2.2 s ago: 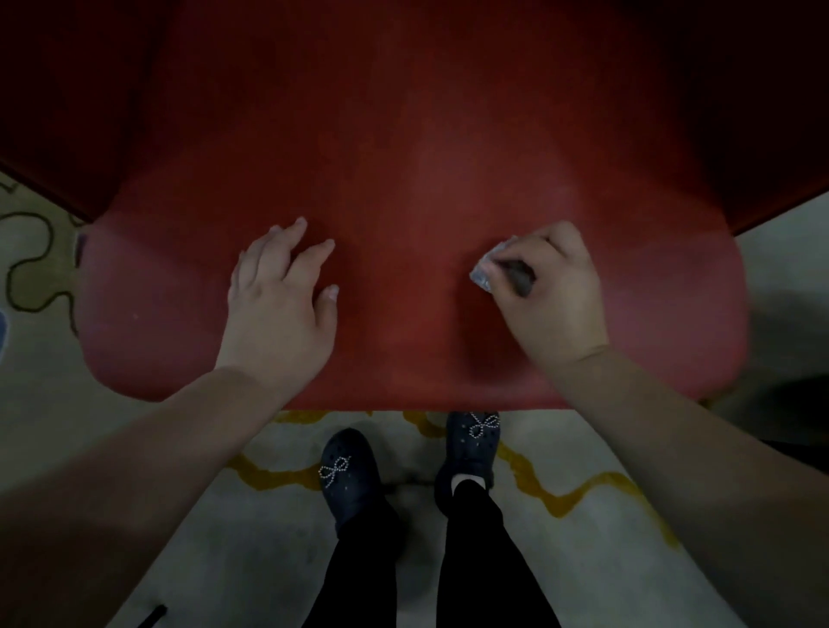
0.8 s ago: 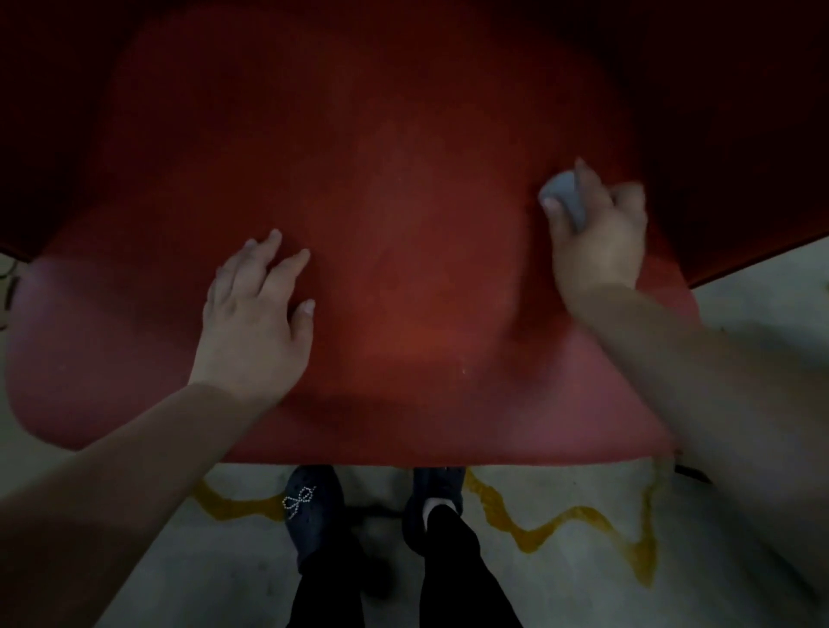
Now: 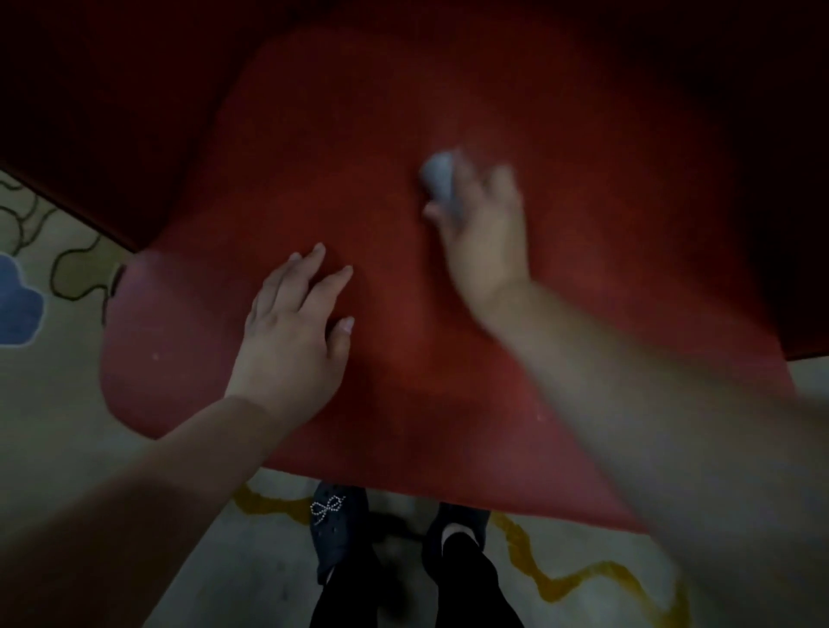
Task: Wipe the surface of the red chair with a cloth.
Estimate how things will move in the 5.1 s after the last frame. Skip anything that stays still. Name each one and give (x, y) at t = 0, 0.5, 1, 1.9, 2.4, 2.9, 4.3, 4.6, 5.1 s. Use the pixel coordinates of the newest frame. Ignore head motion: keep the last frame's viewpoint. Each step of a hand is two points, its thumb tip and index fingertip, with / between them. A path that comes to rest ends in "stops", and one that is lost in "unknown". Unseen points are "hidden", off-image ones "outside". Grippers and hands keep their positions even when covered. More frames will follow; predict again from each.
small grey cloth: (443, 180) (496, 232) (541, 354) (372, 369) (704, 189) hidden hidden hidden hidden
left hand: (345, 321)/(343, 268) (347, 332)/(346, 276) (302, 351)/(306, 301) (215, 368)/(221, 313) unknown
right hand: (433, 208)/(458, 156) (496, 250)/(515, 208) (519, 371)/(571, 341) (361, 385)/(395, 330) (684, 228)/(706, 94) unknown

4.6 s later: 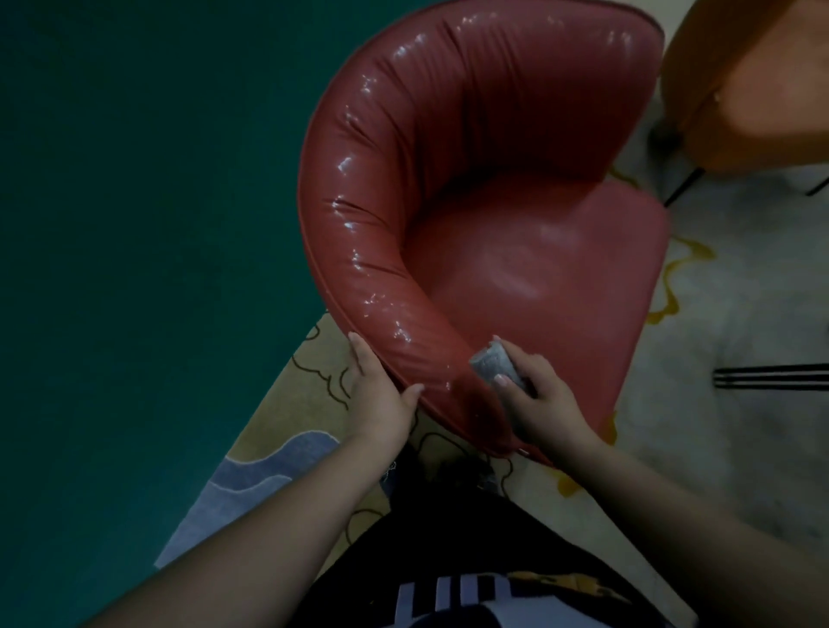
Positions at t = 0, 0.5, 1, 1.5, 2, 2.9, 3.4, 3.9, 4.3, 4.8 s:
small grey cloth: (496, 366) (478, 352) (447, 385) (419, 356) (390, 310) (355, 291) (330, 280) (334, 251) (333, 205) (341, 187)
left hand: (420, 380)/(348, 329) (418, 384)/(349, 328) (427, 385)/(352, 321) (412, 387)/(346, 313) (395, 374)/(331, 307) (399, 352)/(327, 290) (391, 351)/(331, 291) (378, 328)/(312, 272) (360, 303)/(300, 240) (340, 277)/(298, 210)
right hand: (496, 374)/(496, 331) (474, 361)/(479, 323) (448, 394)/(446, 345) (414, 360)/(408, 320) (385, 320)/(380, 280) (353, 296)/(341, 267) (329, 280)/(317, 256) (331, 258)/(322, 230) (324, 214)/(327, 185) (330, 194)/(338, 165)

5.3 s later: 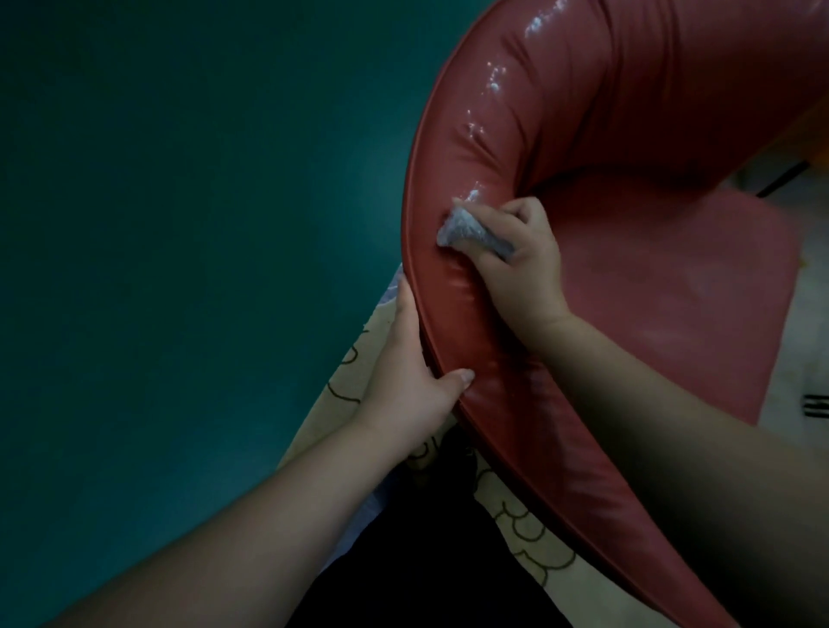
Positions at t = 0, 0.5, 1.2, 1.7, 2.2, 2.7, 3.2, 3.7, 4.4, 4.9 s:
small grey cloth: (468, 230) (500, 248) (474, 241) (471, 212) (471, 173) (475, 149) (470, 130) (522, 155) (526, 73) (515, 45)
left hand: (469, 369)/(401, 268) (459, 308)/(396, 244) (404, 188)/(395, 159) (405, 189)/(394, 160) (436, 184)/(404, 132) (433, 185)/(402, 135) (430, 185)/(397, 136) (430, 175)/(404, 134) (462, 46)/(466, 42) (466, 22)/(471, 28)
right hand: (455, 239)/(463, 195) (486, 257)/(493, 223) (466, 249)/(469, 198) (463, 222)/(470, 173) (464, 186)/(468, 137) (465, 161)/(474, 112) (466, 142)/(471, 91) (509, 161)/(527, 122) (525, 69)/(557, 47) (509, 47)/(540, 18)

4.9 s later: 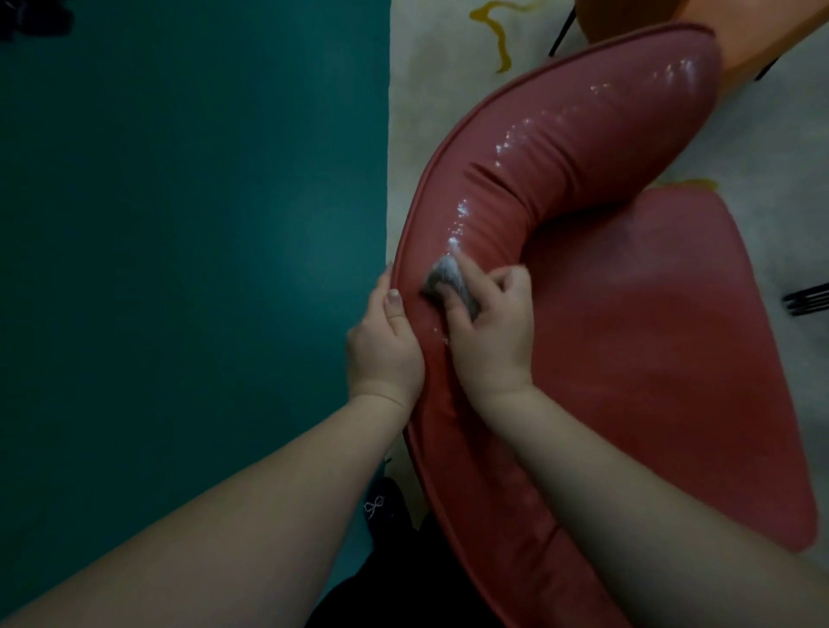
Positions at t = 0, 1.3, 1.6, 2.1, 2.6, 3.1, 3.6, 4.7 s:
small grey cloth: (449, 280) (456, 395) (460, 323) (461, 256) (461, 191) (462, 182) (461, 200) (487, 165)
left hand: (393, 292)/(389, 264) (388, 292)/(387, 266) (389, 290)/(388, 264) (391, 264)/(390, 247) (402, 227)/(400, 214) (403, 230)/(401, 214) (404, 229)/(401, 213) (426, 192)/(418, 163)
right hand: (445, 287)/(459, 244) (454, 397)/(454, 346) (446, 337)/(464, 276) (452, 263)/(468, 222) (456, 194)/(471, 153) (457, 189)/(468, 148) (459, 205)/(466, 165) (482, 172)/(494, 134)

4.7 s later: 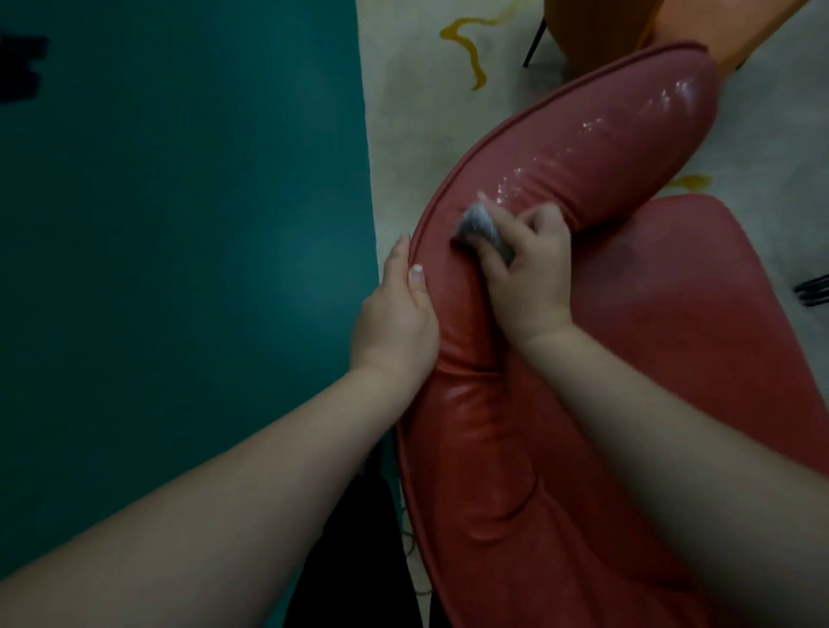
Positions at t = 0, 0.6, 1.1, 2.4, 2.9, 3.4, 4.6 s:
small grey cloth: (479, 227) (452, 177) (519, 190) (547, 146) (563, 152) (603, 146) (666, 97)
left hand: (416, 267)/(403, 231) (429, 239)/(429, 206) (479, 151)/(490, 122) (498, 147)/(502, 112) (500, 144)/(502, 110) (595, 82)/(607, 58) (627, 95)/(660, 36)
right hand: (475, 235)/(483, 192) (439, 179)/(447, 155) (510, 195)/(534, 158) (539, 143)/(564, 112) (553, 149)/(584, 120) (594, 143)/(634, 115) (661, 87)/(697, 72)

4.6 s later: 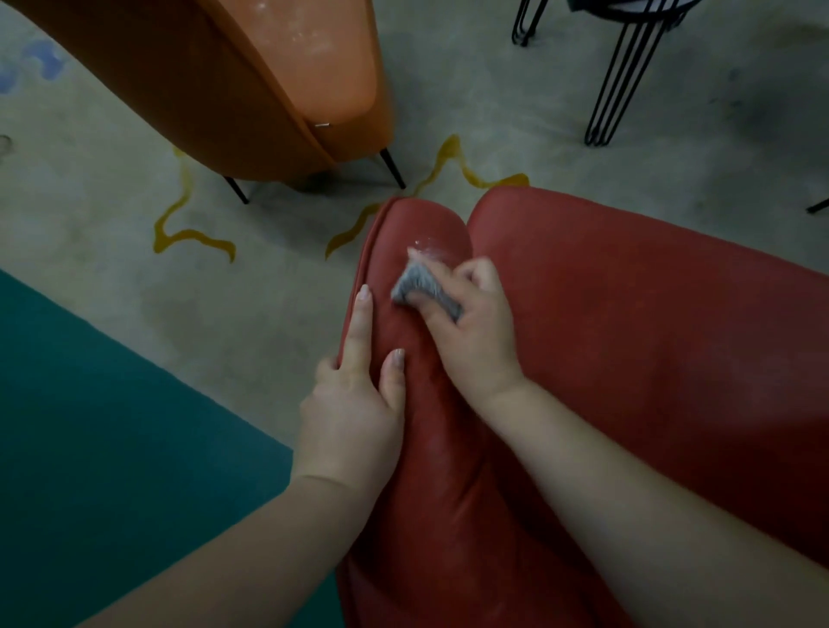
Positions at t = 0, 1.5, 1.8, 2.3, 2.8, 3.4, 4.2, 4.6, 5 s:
small grey cloth: (422, 286) (473, 202) (451, 291) (417, 238) (488, 450) (546, 502) (114, 368) (197, 218) (270, 39)
left hand: (399, 349)/(364, 283) (405, 352)/(366, 285) (404, 353)/(366, 284) (396, 351)/(343, 288) (382, 348)/(339, 293) (265, 495)/(262, 429) outside (11, 260)/(57, 213) (88, 62)/(120, 32)
right hand: (410, 288)/(419, 241) (464, 201)/(455, 213) (443, 300)/(452, 266) (406, 247)/(409, 208) (473, 458)/(469, 413) (519, 518)/(524, 444) (76, 394)/(149, 312) (170, 234)/(230, 176) (241, 48)/(288, 17)

